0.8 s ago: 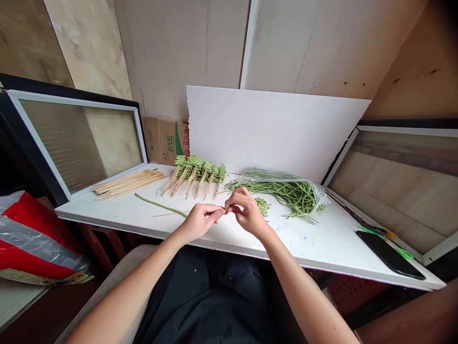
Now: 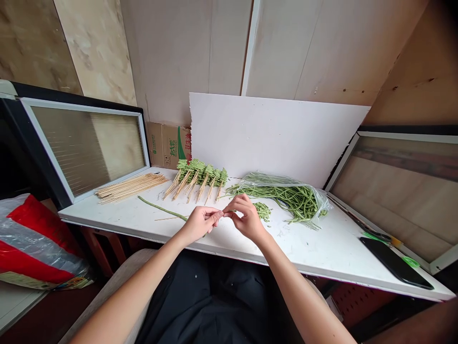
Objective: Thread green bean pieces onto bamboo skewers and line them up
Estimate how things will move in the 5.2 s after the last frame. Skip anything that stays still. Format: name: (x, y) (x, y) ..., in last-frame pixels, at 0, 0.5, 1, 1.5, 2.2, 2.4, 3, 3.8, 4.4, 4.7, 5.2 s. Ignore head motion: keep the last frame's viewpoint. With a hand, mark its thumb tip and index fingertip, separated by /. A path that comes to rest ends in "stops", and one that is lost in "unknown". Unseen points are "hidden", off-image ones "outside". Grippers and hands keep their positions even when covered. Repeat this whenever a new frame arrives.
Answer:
long green bean: (175, 214) (176, 214) (179, 215) (177, 216) (177, 222) (178, 223) (181, 219) (177, 223) (179, 222) (180, 221) (182, 216)
left hand: (225, 213)/(222, 221) (224, 213)/(223, 219) (223, 212)/(222, 213) (227, 216)/(220, 203) (226, 214)/(225, 216) (226, 216)/(226, 219) (219, 214)/(224, 219) (219, 212)/(222, 208) (225, 218)/(222, 219) stops
right hand: (227, 209)/(223, 213) (225, 210)/(226, 215) (229, 221)/(231, 219) (221, 224)/(218, 217) (225, 216)/(225, 212) (225, 214)/(224, 215) (228, 213)/(228, 216) (237, 208)/(235, 211) (223, 219)/(221, 215) (222, 218)/(222, 215) (221, 212)/(222, 217)

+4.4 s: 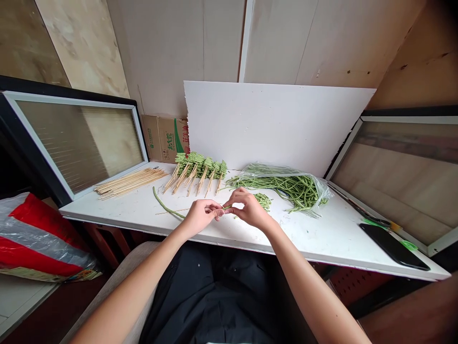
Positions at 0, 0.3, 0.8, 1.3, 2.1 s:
left hand: (225, 210)/(222, 211) (224, 209)/(223, 210) (220, 207)/(222, 211) (218, 200)/(219, 199) (224, 210)/(221, 199)
right hand: (223, 211)/(222, 207) (222, 210)/(222, 207) (221, 204)/(222, 209) (232, 200)/(234, 202) (224, 213)/(222, 204)

